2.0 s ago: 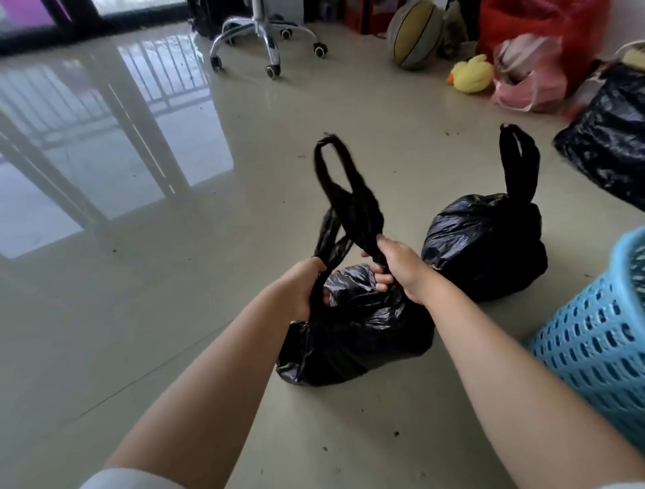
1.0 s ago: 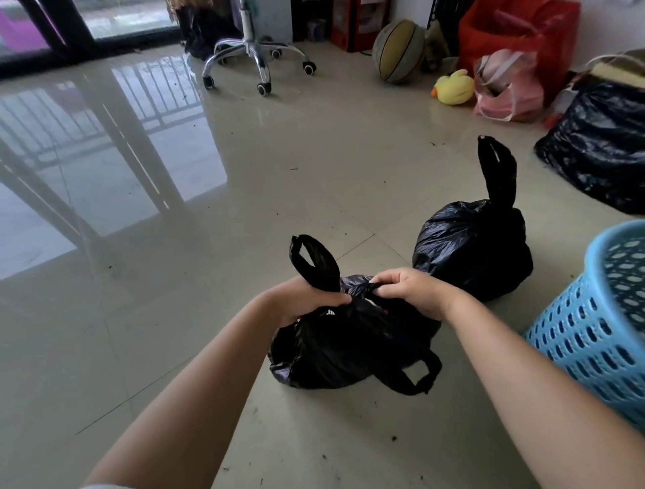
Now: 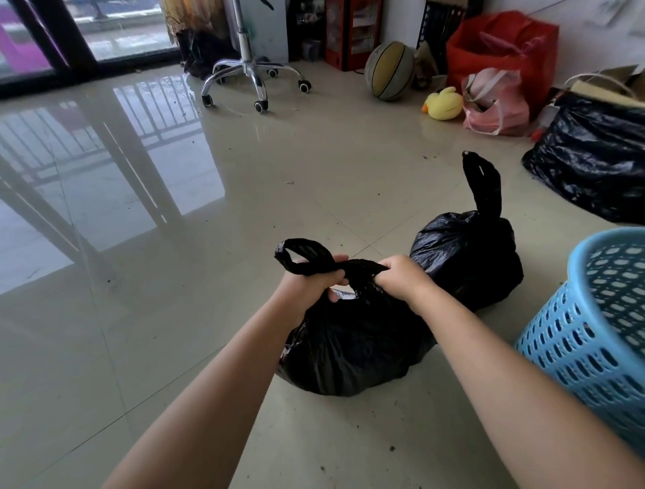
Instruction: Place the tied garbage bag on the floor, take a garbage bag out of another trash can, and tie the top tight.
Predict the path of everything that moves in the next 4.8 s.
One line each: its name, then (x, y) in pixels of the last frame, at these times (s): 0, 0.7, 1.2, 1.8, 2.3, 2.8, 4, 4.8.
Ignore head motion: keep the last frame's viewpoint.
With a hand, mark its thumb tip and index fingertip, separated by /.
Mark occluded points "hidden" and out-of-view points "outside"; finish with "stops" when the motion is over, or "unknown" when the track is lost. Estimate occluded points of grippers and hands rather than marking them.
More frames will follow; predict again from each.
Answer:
black garbage bag: (353, 341) (361, 327) (351, 351) (346, 350) (352, 343) (348, 327) (326, 371) (325, 381)
left hand: (340, 273)/(351, 259) (315, 232)/(333, 250) (259, 282)/(250, 306) (291, 311)/(290, 302) (308, 313)/(312, 311) (310, 268)/(310, 288) (314, 308)/(306, 308) (337, 304)/(331, 325)
right hand: (378, 283)/(375, 286) (399, 227)/(414, 226) (451, 294)/(434, 298) (454, 310)/(447, 317) (391, 299)/(392, 304) (386, 265)/(384, 274) (375, 307)/(376, 311) (367, 304)/(352, 290)

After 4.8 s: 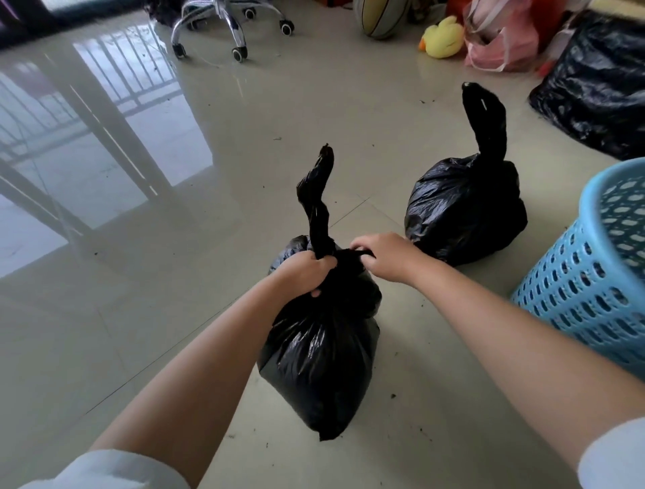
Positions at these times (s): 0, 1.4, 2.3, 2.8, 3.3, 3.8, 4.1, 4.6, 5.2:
black garbage bag: (322, 338) (369, 319) (348, 338) (347, 355) (356, 369) (344, 313) (350, 322) (355, 322) (387, 298)
left hand: (331, 260)/(326, 282) (324, 305)/(311, 283) (309, 267)/(322, 259) (329, 287)/(324, 285) (338, 293)/(336, 289) (259, 226)/(280, 253) (254, 247)/(266, 271) (326, 228)/(307, 235) (365, 178)/(389, 177)
right hand: (364, 258)/(347, 245) (367, 284)/(338, 267) (349, 288)/(340, 290) (358, 282)/(354, 289) (358, 299)/(337, 293) (374, 297)/(376, 294) (371, 317)/(379, 319) (383, 313)/(391, 313) (462, 126)/(488, 97)

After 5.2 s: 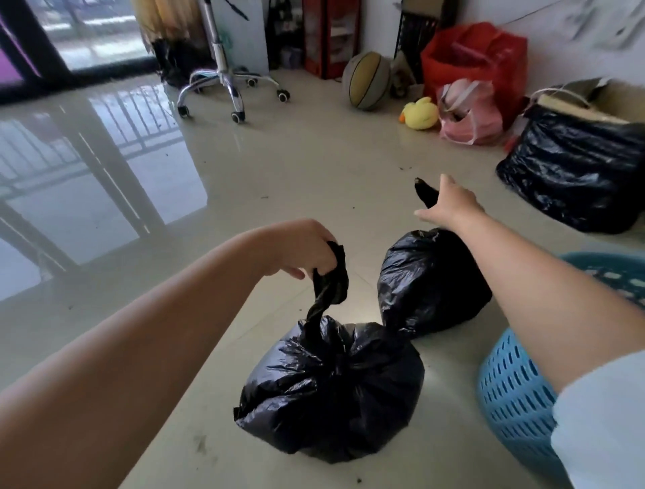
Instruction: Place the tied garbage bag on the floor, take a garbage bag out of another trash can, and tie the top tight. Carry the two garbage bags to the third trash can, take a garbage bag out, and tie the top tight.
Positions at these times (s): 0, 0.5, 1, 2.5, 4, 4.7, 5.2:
black garbage bag: (333, 388) (329, 370) (196, 163) hidden hidden hidden hidden
black garbage bag: (431, 282) (424, 269) outside hidden hidden hidden hidden
left hand: (320, 265)/(338, 269) (335, 203)/(325, 216) unknown
right hand: (418, 211)/(442, 186) (407, 176)/(416, 183) unknown

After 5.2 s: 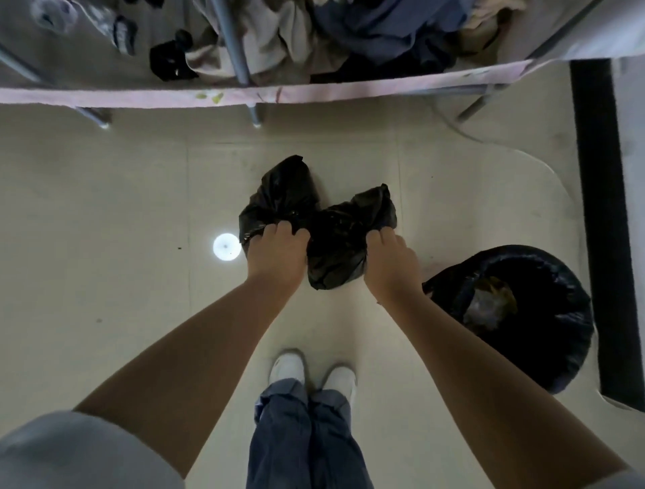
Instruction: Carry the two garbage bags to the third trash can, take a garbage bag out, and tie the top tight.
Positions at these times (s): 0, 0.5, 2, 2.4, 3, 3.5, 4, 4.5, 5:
black garbage bag: (280, 207) (279, 226) stops
black garbage bag: (514, 315) (515, 313) (490, 282) (491, 275) (498, 290) (486, 283) (485, 278) (490, 293) (606, 369)
left hand: (298, 245)/(295, 235) (361, 277)/(363, 250) (482, 371)/(482, 373) (500, 370)/(486, 347) (488, 355)/(474, 363) (441, 345)/(447, 330) (467, 333)/(459, 324) (504, 327)/(498, 335) outside
right hand: (373, 255)/(369, 236) (466, 305)/(470, 265) (509, 379)/(506, 375) (522, 344)/(528, 339) (536, 366)/(551, 384) (583, 355)/(589, 334) (617, 337)/(626, 359) outside outside

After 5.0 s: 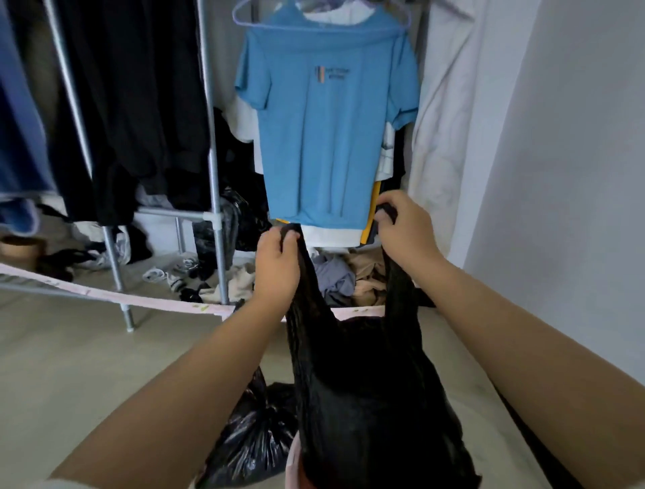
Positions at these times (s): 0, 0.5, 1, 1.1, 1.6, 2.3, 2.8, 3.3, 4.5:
black garbage bag: (375, 408) (170, 409) outside outside outside outside outside outside outside
left hand: (286, 230)/(297, 236) (72, 144)/(87, 159) outside outside outside outside outside outside outside
right hand: (384, 208)/(376, 197) (201, 131)/(193, 115) (123, 385)/(118, 375) (109, 398)/(113, 387) (84, 478)/(150, 396) (74, 422)/(75, 439) (68, 445)/(37, 470) outside outside

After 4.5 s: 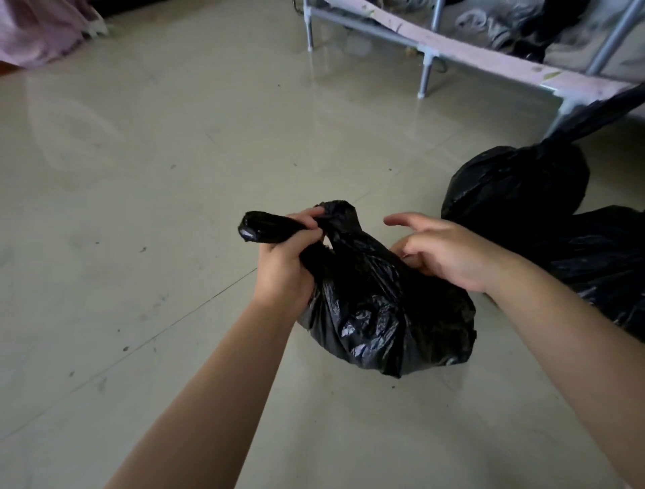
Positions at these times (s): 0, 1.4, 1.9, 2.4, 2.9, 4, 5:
black garbage bag: (383, 302) (374, 318) (373, 324) (381, 328) (377, 372) (378, 391) (375, 372)
left hand: (319, 236)/(320, 235) (287, 267)/(274, 300) (287, 274)/(294, 274) (325, 267)/(333, 272) (369, 273)/(370, 298) (391, 301)/(389, 333) (376, 350)/(372, 340)
right hand: (395, 247)/(370, 220) (439, 251)/(470, 269) (415, 299)/(438, 291) (419, 300)/(421, 300) (433, 274)/(441, 267) (426, 287)/(413, 272) (450, 311)/(429, 292)

